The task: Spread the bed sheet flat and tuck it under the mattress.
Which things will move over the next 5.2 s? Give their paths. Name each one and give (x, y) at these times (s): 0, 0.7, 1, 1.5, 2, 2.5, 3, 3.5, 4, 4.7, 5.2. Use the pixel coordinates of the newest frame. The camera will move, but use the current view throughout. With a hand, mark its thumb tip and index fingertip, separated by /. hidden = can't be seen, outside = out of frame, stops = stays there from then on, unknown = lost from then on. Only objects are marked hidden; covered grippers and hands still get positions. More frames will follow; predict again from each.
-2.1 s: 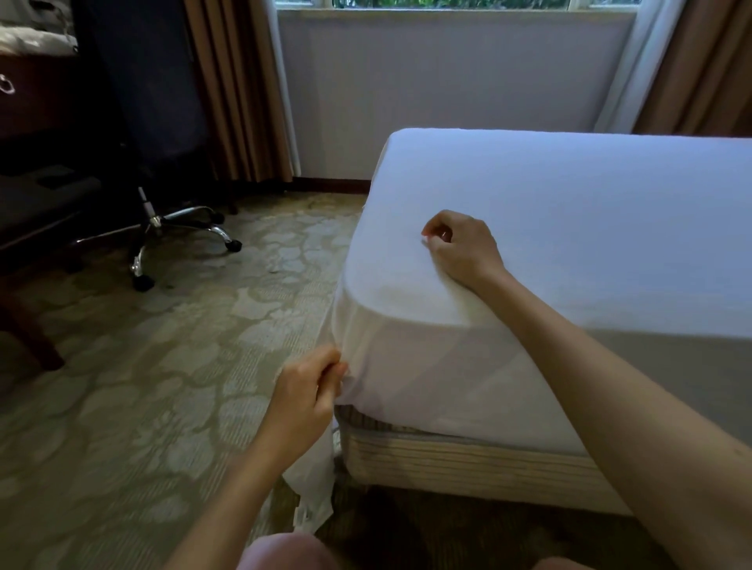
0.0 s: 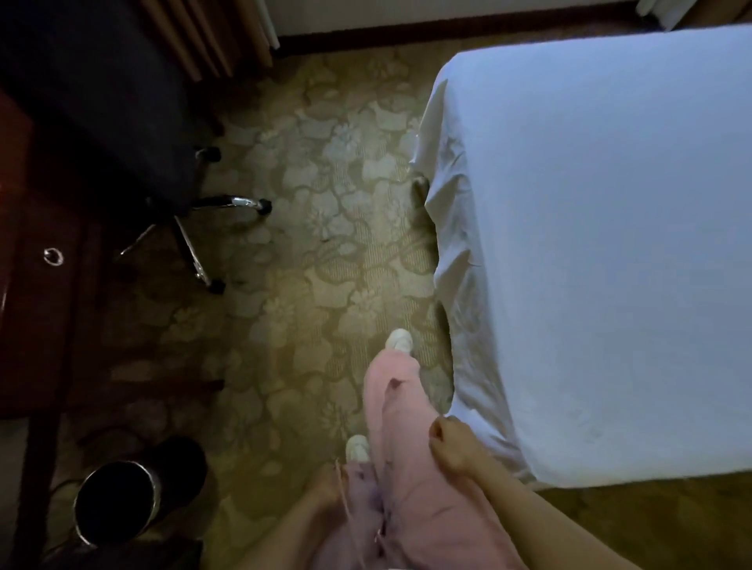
white bed sheet: (599, 259) (599, 259) (599, 259) (599, 259) (599, 259) (599, 259) (475, 125) (479, 130) (479, 129) (466, 123) (467, 131)
left hand: (350, 479)/(349, 487) (359, 189)/(364, 196) (329, 145)/(330, 155) (314, 126)/(316, 134) (306, 90)/(306, 97) (386, 107)/(388, 107) (427, 128)/(430, 128) (416, 144)/(420, 142) (427, 123)/(434, 122) (426, 114)/(419, 115) (419, 116)/(417, 117)
right hand: (436, 440)/(436, 448) (443, 238)/(438, 242) (390, 217)/(385, 212) (373, 181)/(366, 185) (334, 138)/(336, 121) (388, 127)/(389, 128) (421, 141)/(424, 149) (420, 158)/(421, 161) (424, 150)/(433, 155) (435, 123)/(434, 132) (422, 128)/(422, 137)

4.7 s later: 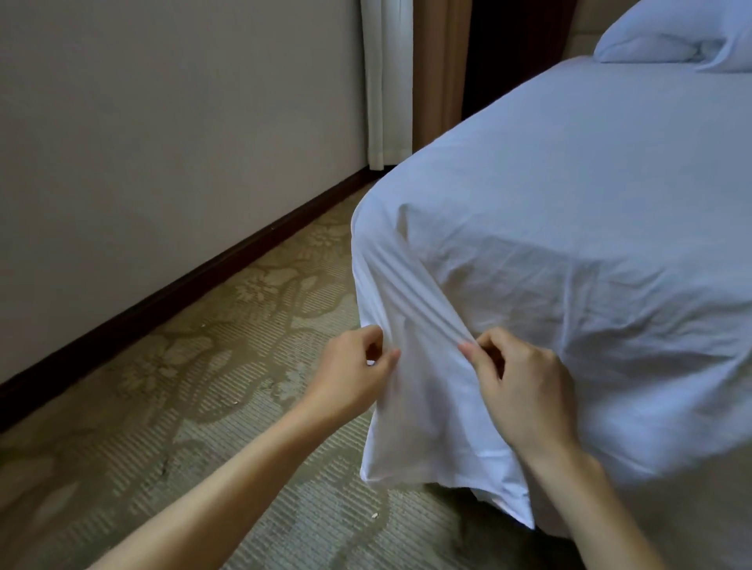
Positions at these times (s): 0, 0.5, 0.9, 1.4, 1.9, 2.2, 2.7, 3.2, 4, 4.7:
white bed sheet: (564, 270) (568, 277) (564, 275) (557, 272) (557, 269) (549, 267) (551, 266) (554, 264) (557, 262) (567, 269)
left hand: (394, 346)/(375, 363) (365, 366)/(364, 372) (372, 312)/(363, 312) (387, 360)/(388, 348) (406, 397)/(417, 379) (383, 406)/(395, 409) (388, 374)/(375, 367) (423, 361)/(412, 361) (419, 367)/(430, 358) (397, 365)/(385, 370)
right hand: (461, 340)/(479, 360) (430, 380)/(464, 401) (417, 380)/(453, 395) (462, 375)/(473, 377) (489, 358)/(484, 359) (492, 359)/(484, 358) (492, 361)/(482, 356) (490, 362)/(481, 357) (492, 364)/(484, 362) (495, 369)/(504, 354)

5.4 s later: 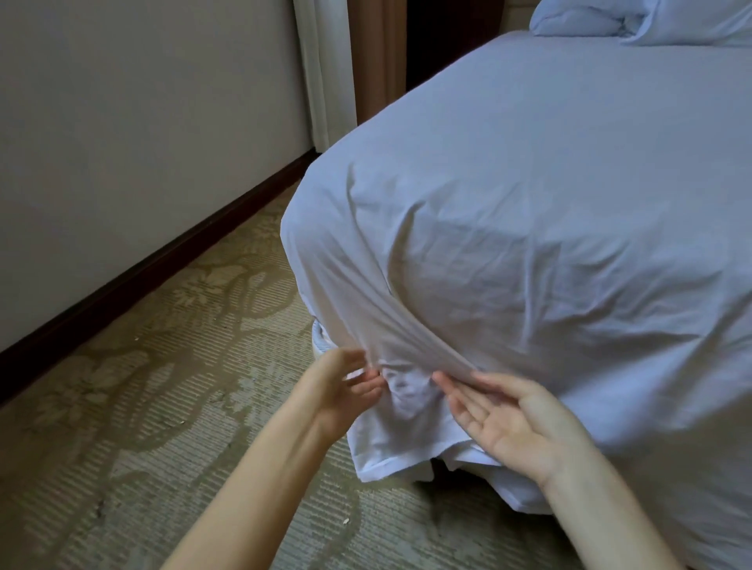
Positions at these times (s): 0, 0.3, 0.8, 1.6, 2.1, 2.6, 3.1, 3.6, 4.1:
white bed sheet: (529, 241) (521, 237) (503, 220) (503, 230) (513, 234) (548, 240) (584, 245) (601, 247) (630, 256)
left hand: (367, 355)/(376, 362) (332, 300)/(378, 354) (351, 261)/(382, 265) (363, 264)/(389, 262) (363, 278)/(389, 268) (407, 340)/(409, 350) (453, 355)/(487, 388) (458, 355)/(481, 343) (538, 420)/(557, 428)
right hand: (454, 393)/(436, 379) (452, 369)/(421, 355) (447, 314)/(447, 315) (372, 416)/(395, 397) (414, 374)/(415, 357) (472, 386)/(463, 377) (499, 408)/(499, 403) (482, 399)/(489, 364) (660, 497)/(653, 493)

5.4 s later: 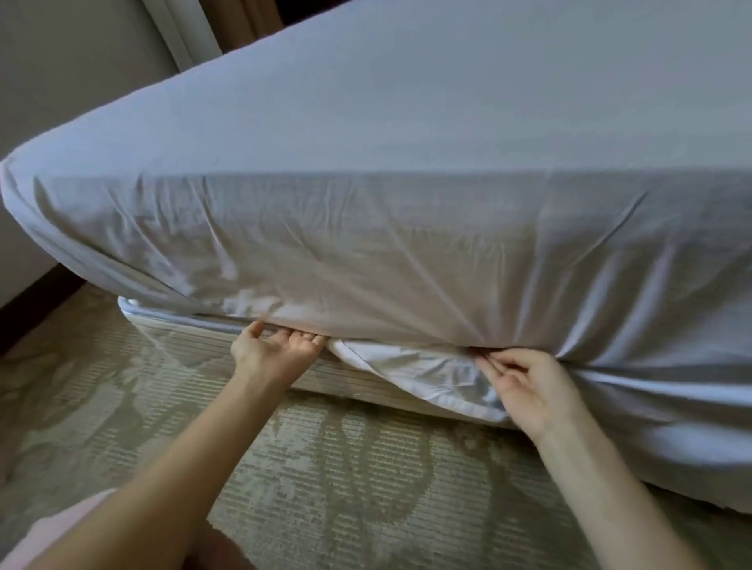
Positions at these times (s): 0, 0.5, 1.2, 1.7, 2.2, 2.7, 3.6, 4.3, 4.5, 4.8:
white bed sheet: (423, 188) (436, 182) (403, 178) (432, 186) (495, 190) (726, 205) outside (748, 206) (735, 205) (714, 195)
left hand: (274, 309)/(309, 300) (330, 301)/(368, 284) (348, 309)/(381, 293) (446, 376)/(479, 361) (549, 390)/(572, 382) (678, 392)/(668, 362) (608, 375)/(618, 342) (622, 369)/(629, 353) (626, 367)/(635, 360) (683, 372)/(643, 333)
right hand: (490, 359)/(481, 341) (519, 336)/(506, 341) (504, 364)/(505, 373) (490, 401)/(512, 370) (689, 444)/(743, 458) outside outside (746, 400)/(731, 427) outside outside

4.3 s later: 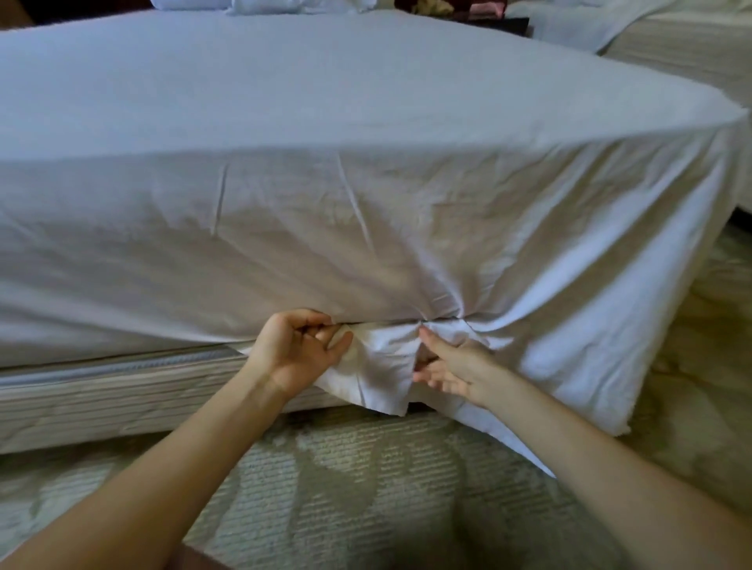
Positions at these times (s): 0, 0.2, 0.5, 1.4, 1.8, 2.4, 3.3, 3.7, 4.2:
white bed sheet: (376, 188) (364, 188) (351, 181) (304, 180) (355, 182) (404, 186) (426, 182) (416, 184) (411, 186)
left hand: (330, 326)/(328, 311) (328, 323)/(322, 314) (331, 312)/(336, 293) (321, 277)/(340, 259) (335, 282)/(353, 292) (496, 333)/(515, 321) (491, 320)/(474, 322) (459, 325)/(458, 317) (447, 308)/(424, 317)
right hand: (412, 328)/(414, 351) (436, 331)/(432, 343) (454, 313)/(440, 308) (426, 296)/(413, 258) (421, 307)/(424, 295) (613, 293)/(652, 313) (601, 343)/(617, 352) (577, 336)/(589, 342) (569, 321)/(581, 342)

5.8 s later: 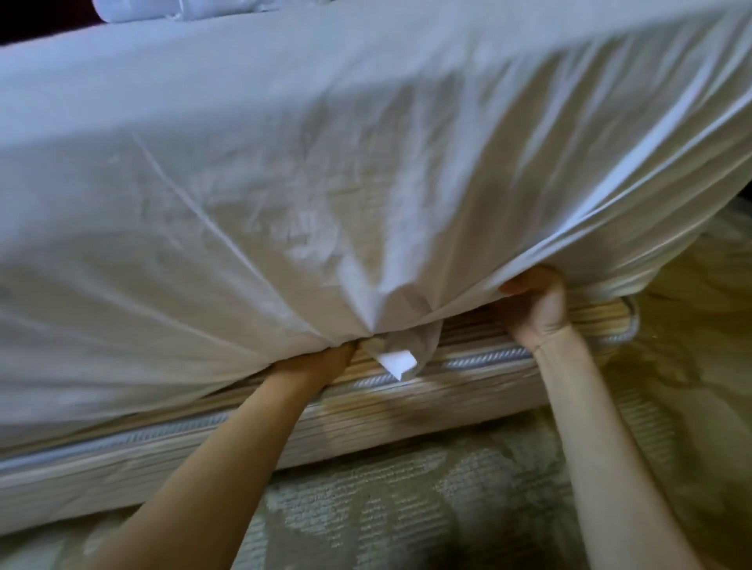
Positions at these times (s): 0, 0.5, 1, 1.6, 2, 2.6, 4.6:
white bed sheet: (353, 182) (341, 186) (329, 190) (244, 193) (221, 200) (213, 176) (213, 176)

